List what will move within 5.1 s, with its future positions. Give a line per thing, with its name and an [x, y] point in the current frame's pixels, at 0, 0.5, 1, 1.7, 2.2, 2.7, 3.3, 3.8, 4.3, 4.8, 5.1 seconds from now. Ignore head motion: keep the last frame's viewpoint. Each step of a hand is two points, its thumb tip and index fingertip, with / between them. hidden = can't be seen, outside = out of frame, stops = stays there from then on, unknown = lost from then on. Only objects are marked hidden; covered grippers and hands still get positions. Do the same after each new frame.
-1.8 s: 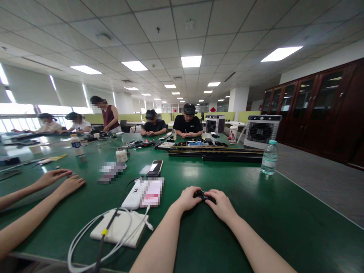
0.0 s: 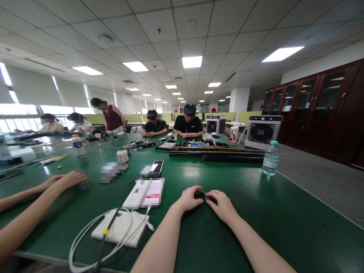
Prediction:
small battery: hidden hidden hidden hidden [213, 187] [223, 185] [222, 186] [217, 185] [210, 189] hidden hidden
right hand: [208, 200]/[205, 197] [209, 201]/[204, 196] [209, 200]/[205, 197] [208, 199]/[205, 196] [215, 190]/[213, 186] [223, 185]/[223, 186] [221, 187]/[223, 186] [217, 188]/[216, 184] [212, 191]/[210, 188] [209, 197]/[205, 195] [208, 198]/[205, 196]

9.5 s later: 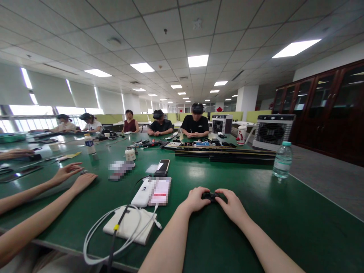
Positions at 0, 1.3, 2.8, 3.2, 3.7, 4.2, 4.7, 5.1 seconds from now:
right hand: [218, 197]/[215, 194] [231, 187]/[231, 187] [218, 196]/[214, 193] [217, 202]/[212, 198] stops

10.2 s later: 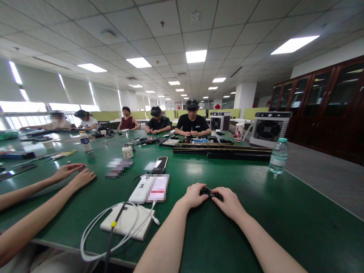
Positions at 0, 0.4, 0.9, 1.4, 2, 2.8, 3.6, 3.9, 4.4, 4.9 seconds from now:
right hand: [214, 197]/[211, 194] [213, 197]/[211, 193] [213, 197]/[211, 193] [213, 197]/[211, 193] [213, 197]/[211, 194] [214, 197]/[211, 194] [218, 188]/[217, 184] [221, 186]/[220, 181] [225, 184]/[225, 181] [225, 184]/[224, 183]

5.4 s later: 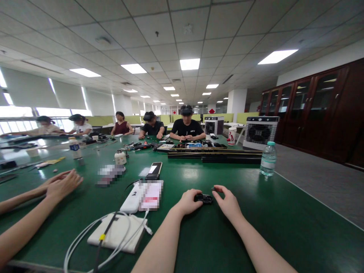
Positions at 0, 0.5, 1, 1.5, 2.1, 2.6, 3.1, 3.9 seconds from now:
right hand: [214, 192]/[214, 188] [208, 199]/[204, 196] [207, 203]/[203, 199] stops

